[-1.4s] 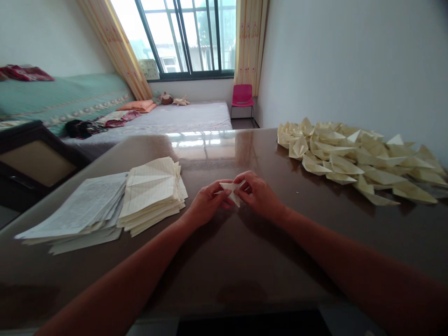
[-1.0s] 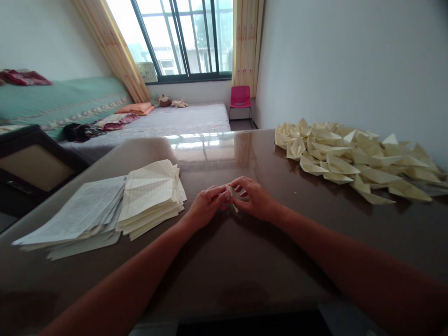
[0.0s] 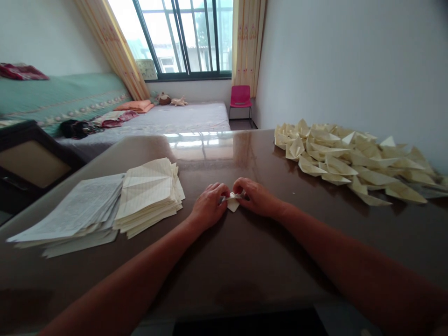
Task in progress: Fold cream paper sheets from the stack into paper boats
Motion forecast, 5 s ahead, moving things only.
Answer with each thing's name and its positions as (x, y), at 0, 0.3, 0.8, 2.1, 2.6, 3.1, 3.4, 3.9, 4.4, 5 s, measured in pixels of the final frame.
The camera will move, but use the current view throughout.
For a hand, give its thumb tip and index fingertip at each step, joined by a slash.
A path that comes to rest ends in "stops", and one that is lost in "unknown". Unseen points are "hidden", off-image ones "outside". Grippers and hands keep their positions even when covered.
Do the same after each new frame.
cream paper boat: (233, 203) (231, 202) (231, 200) (231, 195) (232, 201) (231, 184) (231, 179) (226, 190) (232, 185) (234, 184)
left hand: (227, 201)/(229, 199) (225, 204)/(228, 205) (225, 215)/(235, 212) (228, 197)/(228, 199) (230, 196)/(231, 193) (218, 182)/(218, 182) (215, 179)/(214, 182) (231, 202)/(223, 175) (227, 190)/(228, 193) (229, 194)/(228, 198)
right hand: (239, 199)/(236, 196) (244, 204)/(236, 204) (240, 208)/(234, 211) (231, 197)/(232, 197) (233, 196)/(232, 197) (241, 178)/(239, 179) (247, 171)/(248, 173) (238, 182)/(237, 183) (239, 182)/(237, 179) (234, 192)/(238, 191)

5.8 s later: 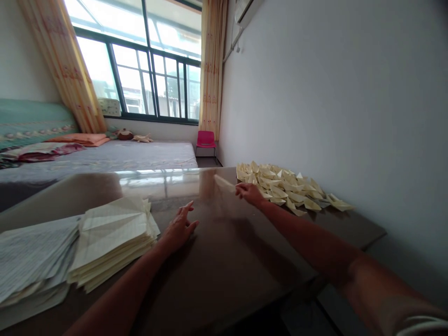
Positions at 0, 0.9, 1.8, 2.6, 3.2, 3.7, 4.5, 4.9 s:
cream lined paper sheet: (112, 229) (112, 229) (121, 227) (206, 212) (203, 212) stops
left hand: (197, 222)/(195, 203) (180, 231)/(185, 224) (133, 215)/(132, 217) (206, 220)/(203, 213) (195, 217)/(197, 211) (194, 220)/(197, 218) (192, 218)/(194, 214) (210, 227)/(211, 219)
right hand: (237, 191)/(235, 193) (222, 214)/(219, 216) (223, 214)/(219, 215) (218, 214)/(222, 220) (215, 210)/(213, 202) (215, 211)/(211, 211) stops

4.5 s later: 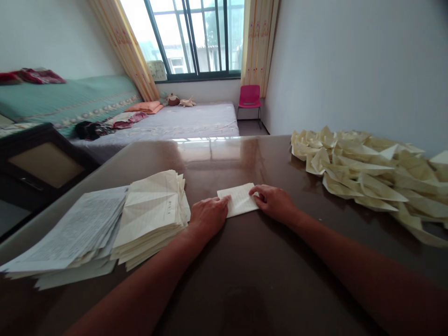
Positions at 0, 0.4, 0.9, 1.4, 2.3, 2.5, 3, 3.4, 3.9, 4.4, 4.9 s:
cream lined paper sheet: (238, 200) (239, 197) (240, 198) (241, 201) (253, 210) (251, 207) (247, 203) (247, 204) (247, 204) (247, 202) (250, 201)
left hand: (226, 204)/(230, 198) (248, 223)/(251, 211) (245, 222)/(249, 213) (233, 217)/(226, 221) (243, 221)/(249, 216) (236, 224)/(244, 223) (232, 226)/(241, 221) (231, 227)/(239, 219) (253, 240)/(250, 209) (253, 240)/(252, 210) (251, 237)/(252, 212)
right hand: (256, 197)/(251, 195) (258, 197)/(252, 194) (255, 211)/(252, 213) (263, 207)/(266, 210) (270, 225)/(255, 219) (265, 217)/(258, 217) (255, 198)/(263, 202) (256, 198)/(261, 199) (256, 199)/(260, 200) (256, 197)/(260, 198) (254, 216)/(249, 206)

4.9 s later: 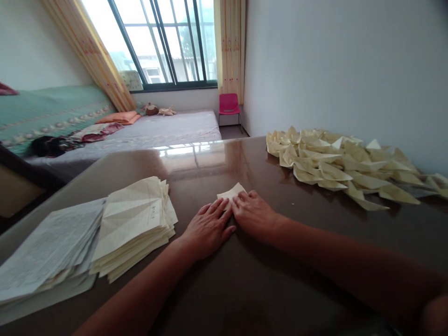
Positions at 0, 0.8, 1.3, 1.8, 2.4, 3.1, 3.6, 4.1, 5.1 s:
cream lined paper sheet: (232, 196) (233, 197) (232, 196) (231, 191) (244, 204) (228, 201) stops
left hand: (235, 228)/(235, 206) (226, 225)/(227, 211) (224, 212)/(220, 215) (224, 206)/(222, 211) (227, 214)/(231, 209) (229, 218)/(229, 219) (217, 221)/(227, 220) (218, 221)/(226, 221) (226, 222)/(235, 214)
right hand: (237, 210)/(232, 202) (250, 218)/(249, 219) (238, 197)/(237, 176) (237, 186)/(237, 184) (237, 182)/(243, 190) (242, 219)/(237, 215) (239, 208)/(251, 209) (240, 205)/(246, 208) (238, 206)/(246, 205)

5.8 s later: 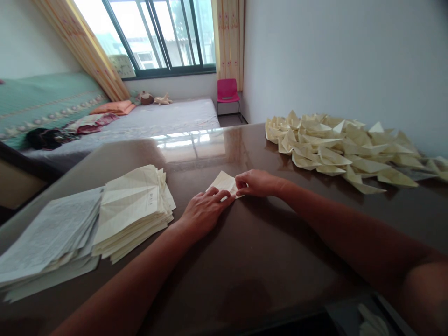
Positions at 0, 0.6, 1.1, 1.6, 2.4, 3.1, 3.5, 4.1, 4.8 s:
cream lined paper sheet: (225, 185) (226, 185) (224, 186) (223, 184) (229, 197) (235, 194) (236, 194) (235, 193) (232, 193)
left hand: (223, 208)/(237, 199) (225, 207)/(235, 199) (210, 200)/(220, 192) (214, 200)/(221, 195) (228, 212)/(231, 210) (231, 202)/(229, 200) (231, 200)/(226, 201) (230, 201)/(226, 199) (229, 199)/(225, 204)
right hand: (238, 195)/(240, 190) (244, 196)/(240, 192) (238, 188)/(235, 192) (239, 186)/(233, 192) (240, 194)/(236, 198) (243, 200)/(241, 202) (243, 198)/(242, 201) (244, 199)/(242, 200) (241, 212)/(242, 203)

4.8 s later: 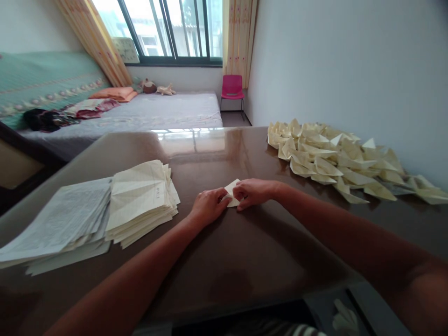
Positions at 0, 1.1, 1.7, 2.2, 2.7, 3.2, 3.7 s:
left hand: (230, 198)/(225, 203) (228, 198)/(226, 196) (229, 197)/(228, 197) (230, 212)/(235, 204) (238, 229)/(236, 207) (234, 231)/(233, 207) (239, 225)/(239, 204)
right hand: (240, 211)/(241, 203) (240, 206)/(242, 205) (241, 207)/(234, 202) (240, 209)/(236, 206) (242, 225)/(234, 207) (246, 222)/(236, 205) (250, 224)/(235, 206)

